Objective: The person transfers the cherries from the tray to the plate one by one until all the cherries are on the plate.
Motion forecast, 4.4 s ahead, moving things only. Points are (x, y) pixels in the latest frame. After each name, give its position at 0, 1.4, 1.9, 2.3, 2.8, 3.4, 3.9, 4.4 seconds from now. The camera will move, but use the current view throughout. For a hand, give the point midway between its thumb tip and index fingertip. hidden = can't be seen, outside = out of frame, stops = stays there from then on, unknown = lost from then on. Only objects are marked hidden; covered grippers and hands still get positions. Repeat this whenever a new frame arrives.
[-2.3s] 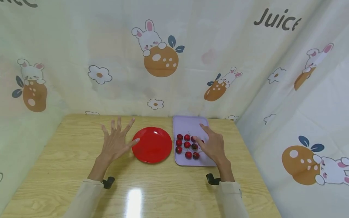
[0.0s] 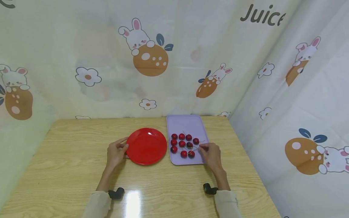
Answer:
pair of dark red cherries joined by stems: (190, 150) (189, 149) (190, 149) (191, 152) (192, 155) (196, 156) (197, 155) (196, 153)

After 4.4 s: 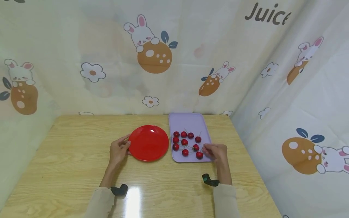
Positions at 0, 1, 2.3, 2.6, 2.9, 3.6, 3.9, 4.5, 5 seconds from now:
pair of dark red cherries joined by stems: (198, 151) (200, 146) (196, 143) (192, 143) (189, 143) (180, 143) (175, 144) (168, 142) (161, 143)
right hand: (208, 144) (213, 141) (209, 140) (206, 139) (202, 139) (194, 139) (188, 139) (182, 136) (174, 136)

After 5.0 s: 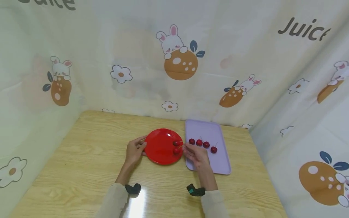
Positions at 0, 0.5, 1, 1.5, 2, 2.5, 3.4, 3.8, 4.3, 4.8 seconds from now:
pair of dark red cherries joined by stems: (177, 147) (169, 147) (161, 148) (156, 147) stops
right hand: (190, 142) (183, 141) (176, 141) (171, 140) (169, 141) (169, 143) (169, 144) (169, 145) (171, 145) (190, 142)

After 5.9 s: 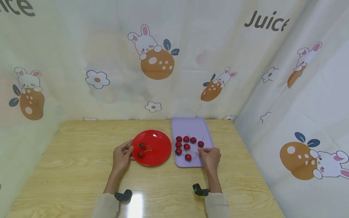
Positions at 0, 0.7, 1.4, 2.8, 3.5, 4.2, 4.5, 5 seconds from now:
right hand: (205, 149) (201, 150) (201, 151) (202, 150) (202, 149) (199, 149) (198, 149) (196, 149)

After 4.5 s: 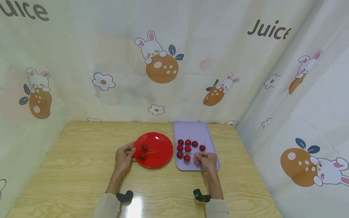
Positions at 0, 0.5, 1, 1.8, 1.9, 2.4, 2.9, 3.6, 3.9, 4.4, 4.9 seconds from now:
pair of bright red cherries joined by stems: (188, 153) (185, 154) (181, 152) (177, 152) (176, 153) (172, 153) (168, 153) (163, 154) (161, 154) (158, 154) (155, 154)
right hand: (200, 152) (198, 152) (193, 151) (190, 150) (189, 150) (185, 151) (181, 151) (176, 151) (174, 151) (170, 150) (168, 150)

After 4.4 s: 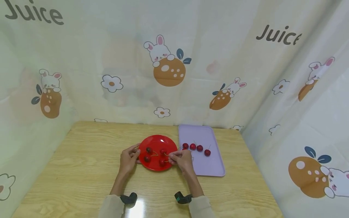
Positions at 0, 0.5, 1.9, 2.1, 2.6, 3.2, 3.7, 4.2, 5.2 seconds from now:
pair of bright red cherries joined by stems: (162, 157) (160, 157) (156, 156) stops
right hand: (175, 153) (173, 153) (169, 152) (169, 152) (168, 152) (168, 151) (185, 149) (200, 150) (199, 155)

